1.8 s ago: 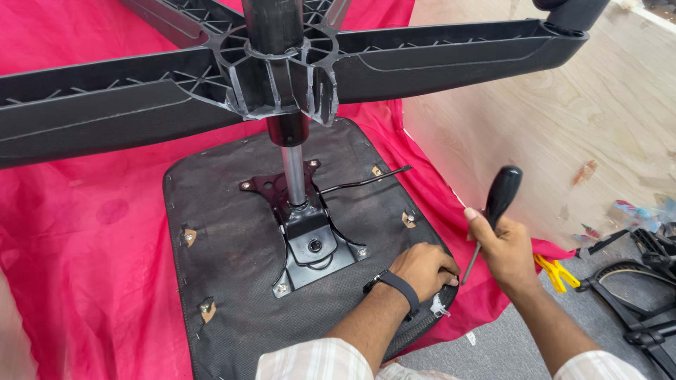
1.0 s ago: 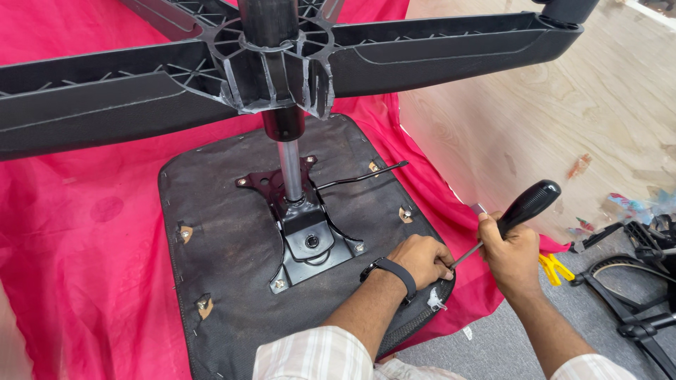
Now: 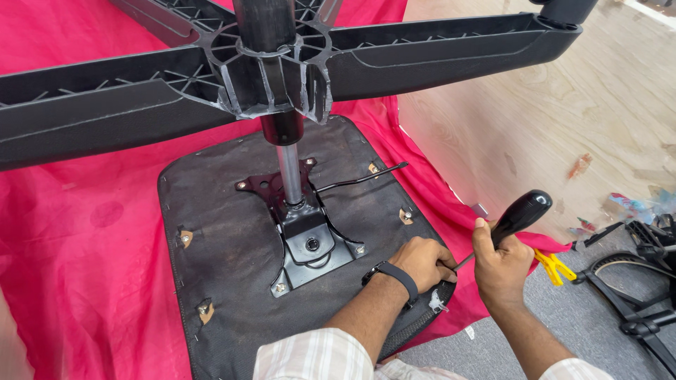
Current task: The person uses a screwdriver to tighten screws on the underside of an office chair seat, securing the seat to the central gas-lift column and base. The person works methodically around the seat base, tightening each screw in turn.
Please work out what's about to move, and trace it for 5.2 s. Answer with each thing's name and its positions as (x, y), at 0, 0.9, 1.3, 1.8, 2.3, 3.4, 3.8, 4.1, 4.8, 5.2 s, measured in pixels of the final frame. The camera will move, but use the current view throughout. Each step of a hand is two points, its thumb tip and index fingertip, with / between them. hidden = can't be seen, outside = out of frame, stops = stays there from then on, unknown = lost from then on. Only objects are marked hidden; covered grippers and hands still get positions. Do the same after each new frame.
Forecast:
black-handled screwdriver: (502, 229) (495, 227) (500, 226) (497, 227) (497, 229) (473, 228) (485, 236) (485, 233) (489, 229) (479, 224)
left hand: (455, 278)/(454, 265) (458, 276)/(457, 266) (460, 272)/(457, 266) (474, 262)/(469, 254) (476, 258)/(474, 246) (468, 255)/(463, 232) (469, 267)/(464, 251) (465, 263)/(464, 254) (482, 253)/(482, 224) (467, 251)/(465, 228)
right hand: (480, 222)/(479, 239) (517, 201)/(527, 178) (494, 189)/(515, 194) (515, 208)/(516, 178) (486, 194)/(517, 199) (477, 205)/(484, 181) (469, 195)/(499, 203) (506, 210)/(498, 187) (499, 194)/(506, 180) (468, 204)/(513, 185)

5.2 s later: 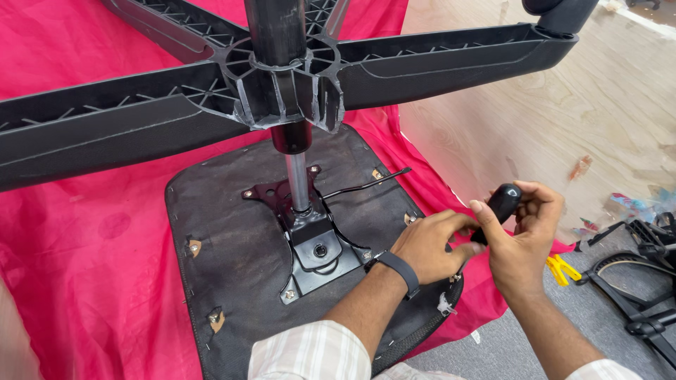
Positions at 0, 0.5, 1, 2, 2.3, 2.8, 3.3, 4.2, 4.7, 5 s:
black-handled screwdriver: (488, 225) (484, 227) (478, 228) (478, 227) (466, 225) (475, 230) (481, 233) (483, 233) (478, 232) (465, 229)
left hand: (477, 251)/(473, 229) (470, 239)/(472, 223) (471, 246)/(467, 230) (465, 247)/(465, 231) (460, 241)/(461, 226) (473, 252)/(469, 234) (477, 260)/(474, 228) (473, 255)/(466, 234) (480, 259)/(467, 234) (469, 246)/(456, 236)
right hand: (476, 205)/(520, 185) (492, 208)/(514, 180) (483, 208)/(493, 180) (467, 197)/(496, 186) (465, 204)/(481, 181) (462, 196)/(483, 182) (494, 200)/(494, 187) (485, 195)/(487, 188) (501, 201)/(493, 182) (471, 200)/(466, 179)

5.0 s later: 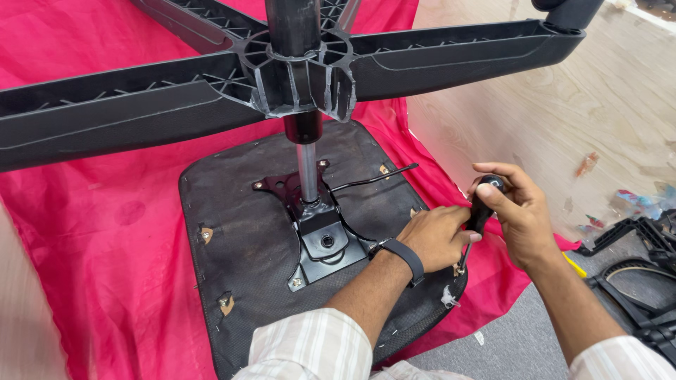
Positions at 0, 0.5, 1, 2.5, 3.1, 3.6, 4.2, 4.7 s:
black-handled screwdriver: (477, 218) (477, 220) (476, 215) (493, 212) (497, 218) (498, 217) (500, 219) (489, 213)
left hand: (481, 236)/(468, 227) (480, 238)/(467, 225) (481, 235)/(466, 217) (487, 238)/(471, 221) (498, 243)/(484, 224) (500, 247)/(485, 224) (493, 232)/(491, 219) (484, 227)/(484, 221)
right hand: (485, 190)/(480, 169) (491, 169)/(469, 181) (474, 157)/(463, 164) (513, 166)/(498, 177) (495, 194)/(510, 178) (502, 212)/(506, 179) (508, 215)/(503, 186) (502, 206)/(481, 171)

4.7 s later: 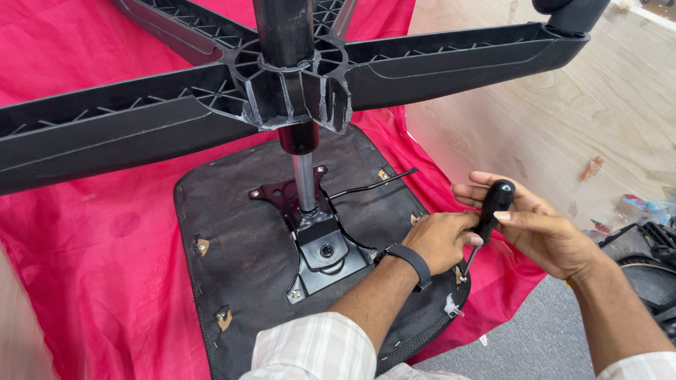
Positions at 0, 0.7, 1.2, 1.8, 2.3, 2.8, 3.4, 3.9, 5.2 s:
black-handled screwdriver: (486, 224) (495, 229) (499, 233) (491, 236) (487, 230) (492, 231) (478, 226) (481, 230) (493, 237)
left hand: (481, 237)/(481, 231) (489, 246)/(490, 233) (505, 256)/(489, 242) (484, 247)/(470, 248) (493, 253)/(476, 237) (499, 256)/(479, 240) (492, 244)/(471, 227) (482, 247)/(470, 238) (476, 290)/(464, 278)
right hand: (499, 217)/(478, 180) (513, 229)/(483, 189) (486, 224)/(498, 202) (511, 220)/(488, 198) (521, 190)/(489, 195) (531, 188)/(501, 189) (482, 191)/(485, 180) (490, 219)/(486, 189) (494, 231)/(486, 209)

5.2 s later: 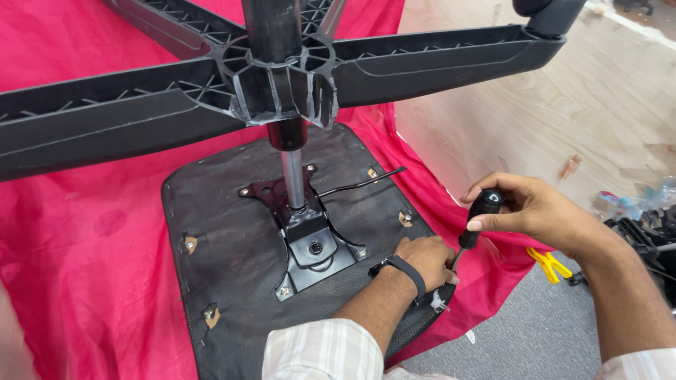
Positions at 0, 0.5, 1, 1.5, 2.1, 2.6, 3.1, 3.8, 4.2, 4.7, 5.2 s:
black-handled screwdriver: (472, 231) (481, 236) (492, 237) (486, 226) (494, 224) (483, 226) (466, 227) (457, 229) (459, 228) (484, 238) (495, 239)
left hand: (457, 284)/(447, 273) (456, 274)/(455, 270) (496, 252)/(492, 235) (494, 251)/(483, 229) (498, 251)/(486, 221) (483, 248)/(476, 218) (466, 240)/(466, 212) (462, 252)/(455, 225) (469, 253)/(458, 233) (476, 290)/(464, 268) (462, 276)/(464, 269)
right hand: (473, 226)/(466, 204) (477, 243)/(480, 216) (472, 215)/(499, 190) (488, 223)/(484, 194) (491, 209)/(502, 203) (485, 220)/(475, 205) (464, 219)/(455, 195) (453, 235)/(443, 209) (437, 222)/(455, 210) (471, 233)/(489, 219) (481, 231)/(500, 230)

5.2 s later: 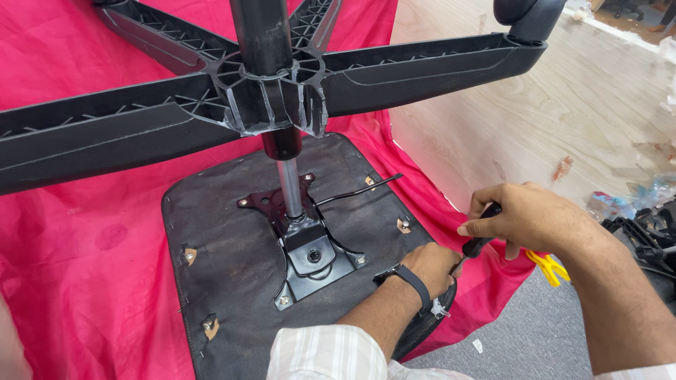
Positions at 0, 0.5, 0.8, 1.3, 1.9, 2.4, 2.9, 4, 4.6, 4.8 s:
black-handled screwdriver: (476, 241) (475, 247) (471, 244) (471, 242) (470, 235) (466, 239) (479, 247) (321, 274) (341, 270) (363, 209)
left hand: (451, 280)/(453, 273) (451, 282)/(449, 275) (461, 281)/(454, 272) (457, 283)/(451, 273) (478, 259)/(454, 248) (472, 267)/(450, 256) (478, 273)/(468, 261) (325, 290)/(315, 275) (331, 318)/(321, 277) (350, 332)/(344, 290)
right hand: (462, 234)/(481, 232) (463, 253)/(474, 234) (467, 240)/(474, 242) (459, 230)/(489, 244) (442, 211)/(445, 209) (449, 190)/(472, 223) (492, 193)/(491, 227) (405, 226)/(418, 222) (349, 248)/(351, 250) (387, 209)/(378, 218)

